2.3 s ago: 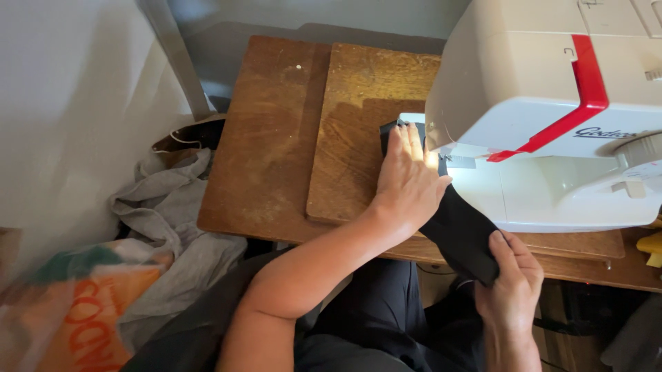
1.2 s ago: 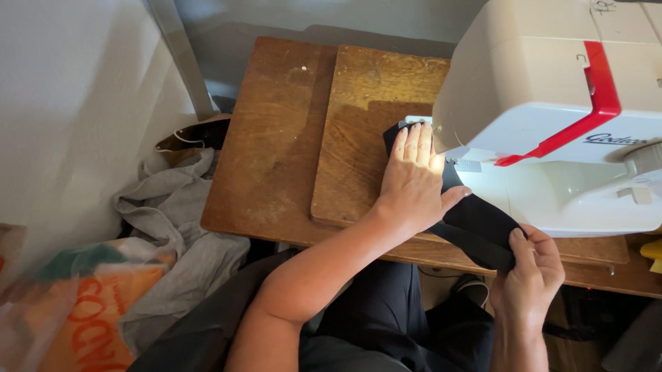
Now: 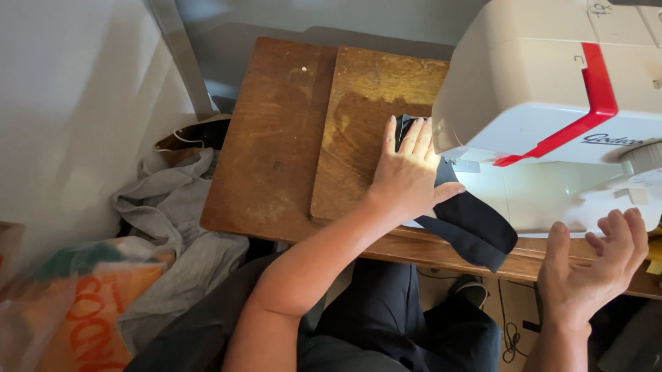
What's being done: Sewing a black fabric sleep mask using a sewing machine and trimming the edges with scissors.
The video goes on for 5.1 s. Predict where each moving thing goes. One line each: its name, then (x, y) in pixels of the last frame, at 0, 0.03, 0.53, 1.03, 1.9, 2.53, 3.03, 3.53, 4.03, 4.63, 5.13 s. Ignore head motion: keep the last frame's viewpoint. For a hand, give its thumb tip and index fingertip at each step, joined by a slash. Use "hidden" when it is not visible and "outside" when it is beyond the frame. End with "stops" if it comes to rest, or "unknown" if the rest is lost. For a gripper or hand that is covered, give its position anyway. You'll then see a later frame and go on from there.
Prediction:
black fabric sleep mask: (453, 205) (453, 205) (451, 206) (448, 189) (443, 181) (446, 177) (435, 166) (429, 163) (429, 159) (425, 154) (422, 150)
left hand: (465, 187)/(434, 145) (464, 187)/(433, 145) (467, 196)/(436, 128) (464, 207)/(440, 152) (450, 200)/(448, 145) (457, 209)/(438, 174) (464, 218)/(439, 205) (435, 238)/(445, 195) (428, 226)/(442, 205) (429, 214)/(435, 195) (431, 203)/(431, 184)
right hand: (561, 227)/(613, 214) (561, 228)/(611, 215) (564, 226)/(605, 218) (489, 234)/(489, 223) (481, 231)/(481, 221) (473, 231)/(476, 217) (454, 235)/(462, 216) (446, 242)/(456, 216) (441, 245)/(455, 215) (450, 257)/(455, 241) (452, 263)/(454, 251)

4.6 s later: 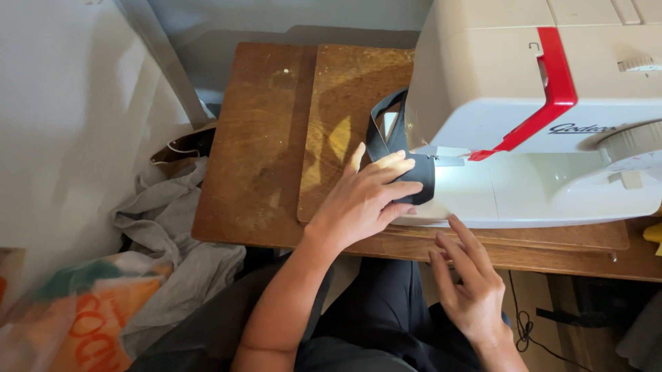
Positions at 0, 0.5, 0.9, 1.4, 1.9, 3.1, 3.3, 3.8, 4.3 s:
black fabric sleep mask: (404, 149) (401, 145) (403, 147) (399, 147) (398, 142) (398, 135) (399, 135) (395, 130) (392, 126)
left hand: (413, 209)/(417, 190) (414, 198)/(412, 179) (406, 203)/(402, 196) (403, 200)/(408, 182) (410, 185)/(401, 192) (415, 190)/(410, 175) (403, 198)/(391, 186) (405, 188)/(404, 184) (411, 181)/(403, 184)
right hand: (435, 253)/(439, 236) (440, 258)/(440, 246) (437, 261)/(438, 248) (430, 262)/(429, 250) (425, 255)/(425, 242) (417, 251)/(415, 237) stops

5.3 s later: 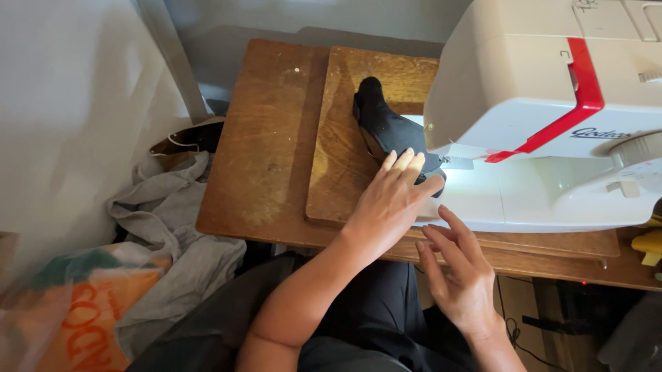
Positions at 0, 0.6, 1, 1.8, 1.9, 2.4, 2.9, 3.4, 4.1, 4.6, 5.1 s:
black fabric sleep mask: (398, 134) (397, 138) (390, 141) (405, 154) (406, 152) (427, 167) (431, 164) (429, 163) (423, 157) (419, 154) (418, 154)
left hand: (417, 190)/(432, 185) (438, 190)/(445, 186) (451, 190)/(452, 180) (446, 240)/(452, 237) (438, 213)/(436, 221) (396, 163)/(417, 168) (408, 168)/(425, 164) (408, 170)/(413, 175) (411, 189)/(422, 170) (378, 179)/(424, 169) (383, 176)/(416, 163)
right hand: (425, 246)/(425, 232) (429, 244)/(428, 232) (433, 245)/(431, 239) (468, 240)/(448, 202) (469, 235)/(455, 210) (476, 168)/(500, 190) (484, 160)/(511, 186) (483, 161)/(509, 183) (452, 205)/(468, 181) (454, 212)/(469, 189) (498, 191)/(487, 165)

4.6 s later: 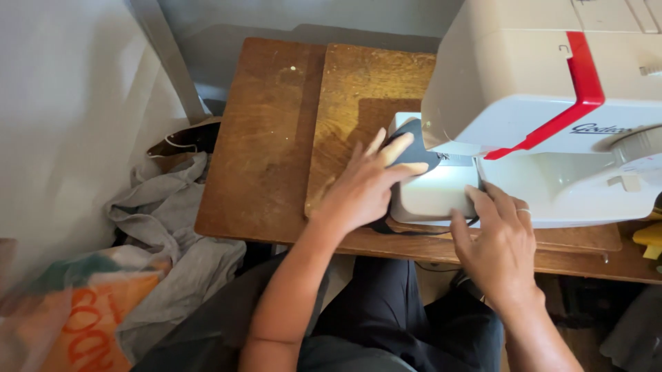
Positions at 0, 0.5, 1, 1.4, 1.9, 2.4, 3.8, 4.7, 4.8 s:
black fabric sleep mask: (420, 154) (419, 154) (420, 160) (427, 161) (428, 164) (425, 164) (427, 169) stops
left hand: (378, 181)/(424, 170) (383, 178)/(417, 163) (434, 204)/(428, 170) (443, 207)/(428, 164) (460, 231)/(423, 164) (434, 220)/(427, 178) (435, 227)/(434, 181) (432, 296)/(444, 195) (417, 271)/(446, 194)
right hand: (456, 212)/(471, 189) (501, 191)/(489, 164) (468, 203)/(481, 175) (514, 179)/(494, 154) (490, 214)/(483, 184) (478, 201)/(491, 173) (484, 193)/(490, 180) (482, 209)/(485, 187) (484, 213)/(486, 188)

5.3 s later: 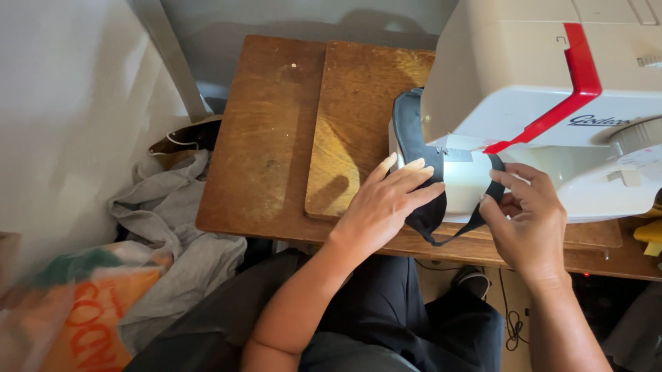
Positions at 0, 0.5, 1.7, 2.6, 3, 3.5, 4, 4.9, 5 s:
black fabric sleep mask: (428, 162) (425, 161) (425, 157) (423, 153) (421, 148) (419, 146) stops
left hand: (402, 195)/(440, 187) (410, 193)/(430, 186) (414, 208)/(433, 195) (417, 191)/(436, 189) (418, 191)/(438, 184) (416, 180)/(432, 180) (418, 195)/(426, 202) (418, 191)/(431, 189) (416, 190)/(431, 186)
right hand: (490, 199)/(492, 176) (494, 189)/(495, 167) (490, 203)/(472, 191) (490, 198)/(484, 189) (495, 192)/(485, 184) (468, 199)/(459, 196) (472, 201)/(465, 193) (472, 190)/(475, 175) (470, 192)/(471, 177)

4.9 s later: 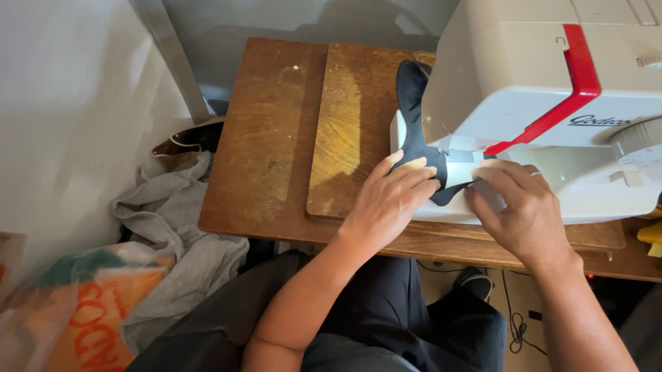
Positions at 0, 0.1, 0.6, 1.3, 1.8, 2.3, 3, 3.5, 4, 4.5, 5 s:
left hand: (420, 190)/(434, 187) (418, 188)/(434, 184) (415, 189)/(431, 191) (398, 187)/(427, 179) (403, 180)/(422, 186) (402, 184)/(435, 173) (392, 185)/(430, 180) (406, 186)/(446, 179) (403, 201)/(446, 183) (401, 193)/(446, 184) (462, 237)/(454, 176)
right hand: (474, 188)/(477, 174) (473, 190)/(473, 175) (475, 188)/(468, 177) (469, 179)/(466, 168) (474, 170)/(478, 167) (481, 179)/(481, 161) (468, 190)/(473, 165) (482, 190)/(474, 175) (489, 192)/(475, 178) (494, 183)/(474, 176) (494, 185)/(476, 172)

